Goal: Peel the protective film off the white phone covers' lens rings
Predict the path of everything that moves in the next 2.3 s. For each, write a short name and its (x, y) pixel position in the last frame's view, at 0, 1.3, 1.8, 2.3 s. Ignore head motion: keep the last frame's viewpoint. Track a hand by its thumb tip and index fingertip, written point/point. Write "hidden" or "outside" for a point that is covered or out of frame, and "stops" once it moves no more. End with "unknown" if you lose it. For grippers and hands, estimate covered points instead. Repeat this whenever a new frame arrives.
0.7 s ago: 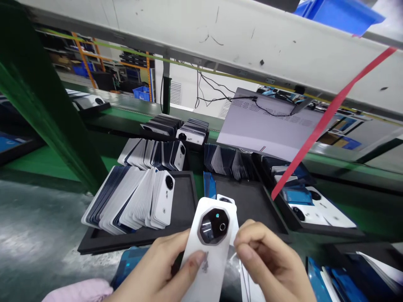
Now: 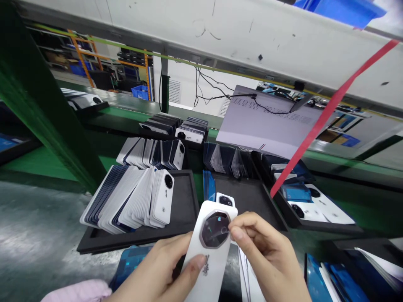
white phone cover: (208, 256) outside outside (265, 298)
stack of white phone covers with blue undersides: (130, 264) (139, 299) (135, 294) outside
left hand: (209, 253)/(228, 249) outside/(131, 260) (139, 297)/(121, 256) (200, 295)/outside
right hand: (229, 222)/(228, 238) (279, 279)/outside unknown

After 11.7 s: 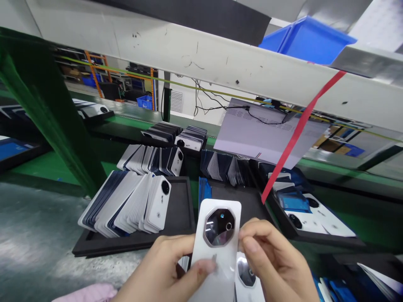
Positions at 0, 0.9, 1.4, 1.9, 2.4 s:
white phone cover: (215, 258) (216, 261) (216, 260) (245, 273) outside
left hand: (217, 260)/(221, 268) (216, 267)/(222, 276) (214, 264)/(220, 272) (210, 262)/(219, 255) unknown

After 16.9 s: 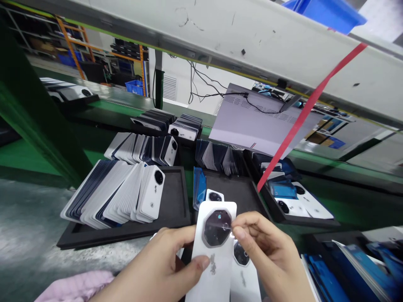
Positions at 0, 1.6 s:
white phone cover: (212, 258) (228, 294)
left hand: (212, 255)/(224, 251) (183, 250)/(202, 241)
right hand: (232, 222)/(230, 234) (214, 269)/(219, 275)

